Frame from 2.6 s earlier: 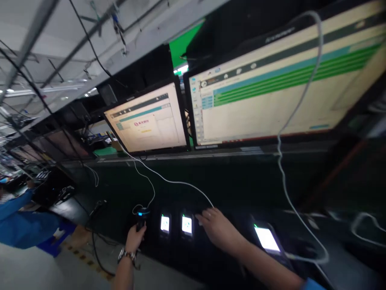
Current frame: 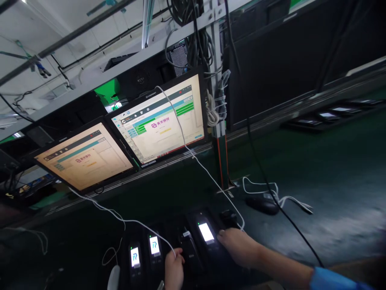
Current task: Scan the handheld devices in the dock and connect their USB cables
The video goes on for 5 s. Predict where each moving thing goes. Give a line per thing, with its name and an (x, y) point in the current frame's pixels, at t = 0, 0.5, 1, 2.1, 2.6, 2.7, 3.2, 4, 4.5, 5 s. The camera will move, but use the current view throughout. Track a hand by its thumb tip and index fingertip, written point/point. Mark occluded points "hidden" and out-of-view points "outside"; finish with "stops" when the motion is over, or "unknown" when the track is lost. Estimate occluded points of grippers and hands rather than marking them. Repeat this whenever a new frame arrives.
black barcode scanner: (229, 218) (230, 214) (232, 211) (235, 209) (223, 217) (220, 218) (229, 222) stops
black handheld device with label: (189, 245) (189, 246) (192, 246) hidden hidden (167, 252) (174, 248) (178, 249) (182, 231) (179, 228)
white USB cable: (125, 221) (127, 220) (127, 220) hidden hidden (115, 234) (122, 221) (123, 220) (124, 213) (118, 230)
white USB cable: (192, 154) (200, 155) (200, 155) (200, 155) (200, 155) (200, 155) (167, 166) (174, 167) (191, 153) (186, 157)
left hand: (182, 250)/(183, 251) (193, 258)/(187, 253) (200, 253)/(193, 253) unknown

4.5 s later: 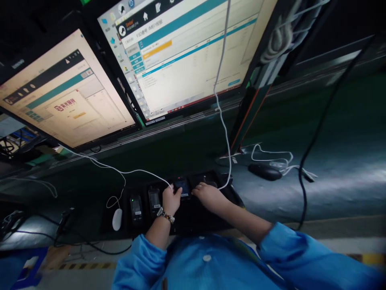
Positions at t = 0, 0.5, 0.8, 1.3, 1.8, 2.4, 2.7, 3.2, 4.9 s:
black handheld device with label: (155, 200) (155, 200) (155, 201) (163, 203) (162, 203) (161, 203) (161, 206) (154, 214) (160, 204)
white USB cable: (122, 172) (117, 188) (123, 182) (125, 179) (124, 181) (124, 180) (123, 179) (126, 172) (120, 175)
white USB cable: (217, 103) (206, 111) stops
left hand: (184, 187)/(182, 183) (162, 211)/(166, 202) (161, 210)/(153, 199) (170, 217)/(157, 202) (166, 212)/(160, 204) (165, 213)/(159, 205) (166, 218)/(161, 208) (159, 223)/(152, 212) unknown
right hand: (199, 192)/(196, 196) (166, 229)/(165, 229) (177, 219)/(178, 218) (178, 218)/(180, 215) (177, 222)/(178, 217) (178, 222)/(180, 217) (179, 215)/(179, 212) (165, 202)/(167, 203) (156, 209)/(158, 202)

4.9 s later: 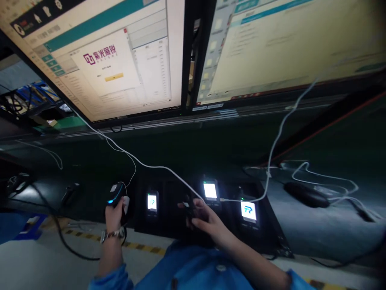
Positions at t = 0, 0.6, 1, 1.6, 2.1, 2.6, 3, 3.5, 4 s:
black barcode scanner with blue trim: hidden (168, 237) (169, 241) (172, 233) (125, 192) (131, 197) hidden hidden hidden
black handheld device with label: (189, 209) (194, 224) (202, 224) (207, 218) (202, 216) (193, 211) (183, 222) (187, 232) (183, 225)
white USB cable: (144, 165) (150, 165) (156, 164) (160, 162) (155, 163) (151, 163) (143, 179) (155, 170) (154, 169)
right hand: (192, 219)/(188, 207) (202, 218)/(185, 216) (214, 217)/(193, 218) (219, 210)/(193, 208) (215, 211)/(186, 212) (204, 207)/(189, 205) (188, 221)/(187, 214) (215, 230)/(212, 235) (204, 233)/(205, 236)

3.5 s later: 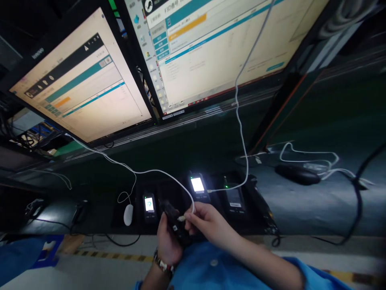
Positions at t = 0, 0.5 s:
left hand: (166, 210)/(177, 213) (168, 213)/(163, 206)

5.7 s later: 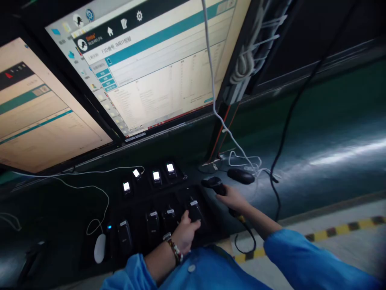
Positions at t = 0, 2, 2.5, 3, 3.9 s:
black barcode scanner: (214, 185) hidden (228, 194) (218, 197) (230, 203)
black handheld device with label: (195, 211) (194, 213) (194, 224) (194, 228) (193, 237)
white USB cable: (217, 117) (217, 117) (217, 117) (217, 117) (211, 124)
left hand: (199, 225)/(194, 212) (192, 230)/(190, 221) (196, 232)/(194, 220) unknown

